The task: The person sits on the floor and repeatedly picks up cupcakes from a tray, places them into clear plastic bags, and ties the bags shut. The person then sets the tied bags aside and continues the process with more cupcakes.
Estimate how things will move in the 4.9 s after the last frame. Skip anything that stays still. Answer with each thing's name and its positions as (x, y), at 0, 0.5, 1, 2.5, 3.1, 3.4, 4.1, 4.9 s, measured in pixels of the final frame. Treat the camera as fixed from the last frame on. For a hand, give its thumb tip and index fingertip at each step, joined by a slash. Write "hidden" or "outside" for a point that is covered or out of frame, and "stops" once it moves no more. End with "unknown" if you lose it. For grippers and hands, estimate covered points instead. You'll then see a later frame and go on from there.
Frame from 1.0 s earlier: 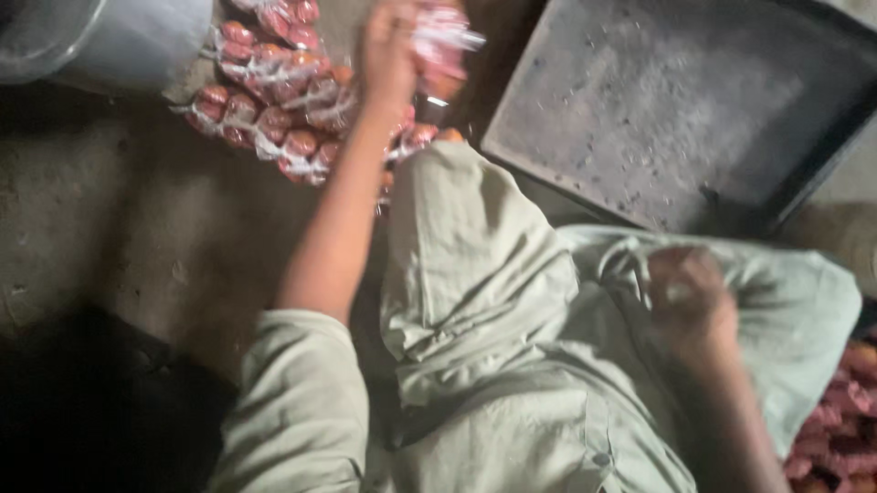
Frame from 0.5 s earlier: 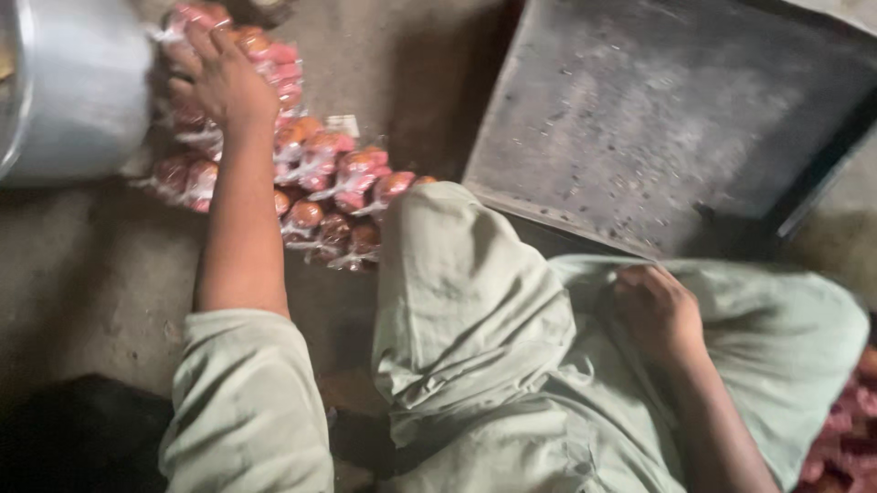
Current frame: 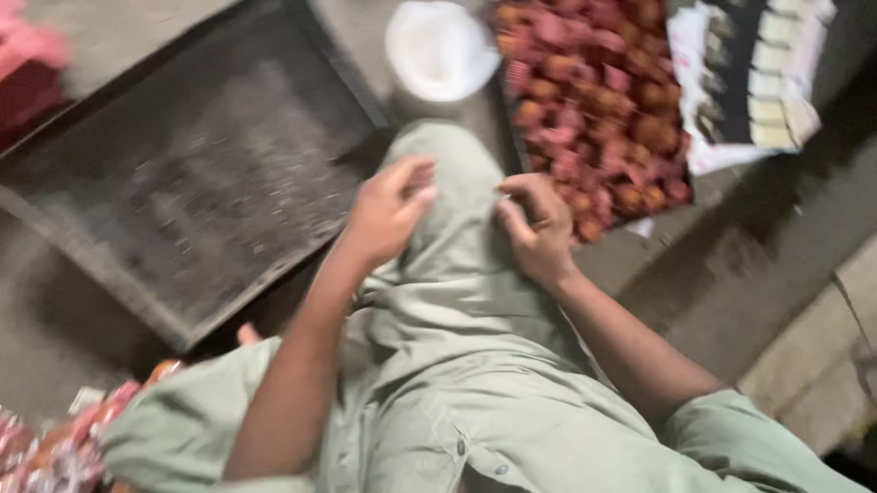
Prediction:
metal tray of cupcakes: (592, 107) (583, 116) (597, 115) (140, 141) (170, 152) (196, 129) stops
left hand: (428, 194)/(428, 163) (519, 124)/(506, 118) (551, 97)/(532, 94) (210, 245)/(210, 235) (234, 238)/(243, 229) (254, 220)/(279, 217) (321, 270)/(315, 264) (207, 249)/(209, 254)
right hand: (506, 205)/(507, 192) (597, 233)/(588, 228) (603, 226)/(588, 219) (273, 73)/(276, 82) (314, 237)/(287, 219) (312, 208)/(303, 196) (384, 65)/(396, 46) (344, 217)/(347, 214)

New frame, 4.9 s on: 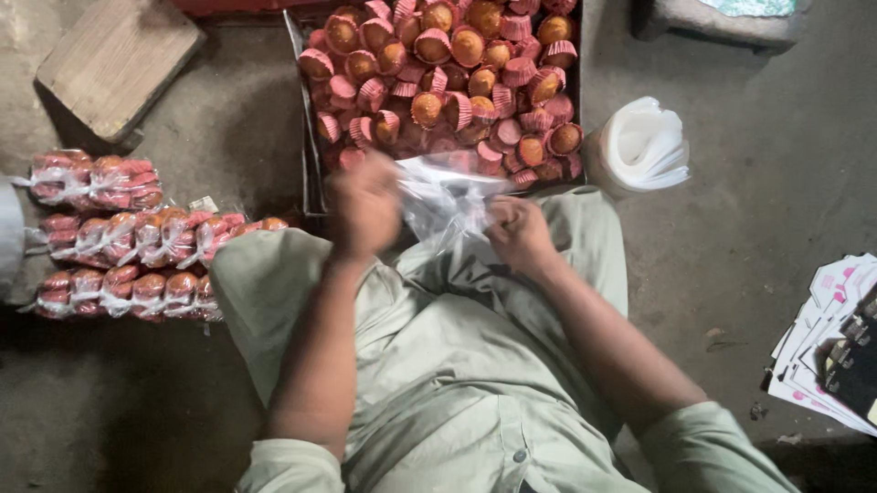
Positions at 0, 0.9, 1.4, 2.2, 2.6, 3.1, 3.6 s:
clear plastic bag: (445, 199) (358, 147) (428, 218) (453, 233) (465, 241) (343, 109) (365, 81)
bunch of clear plastic bags: hidden (409, 241) (426, 250) stops
left hand: (391, 176)/(391, 180) (338, 152)/(350, 157) (406, 205)/(398, 152) (428, 208)/(410, 215) (450, 230)/(453, 207) (341, 132)/(322, 104) (373, 133)/(344, 84)
right hand: (483, 223)/(486, 222) (398, 232)/(403, 235) (474, 223)/(454, 203) (484, 246)/(492, 246) (485, 249)/(477, 224) (440, 159)/(432, 127) (420, 120)/(426, 93)

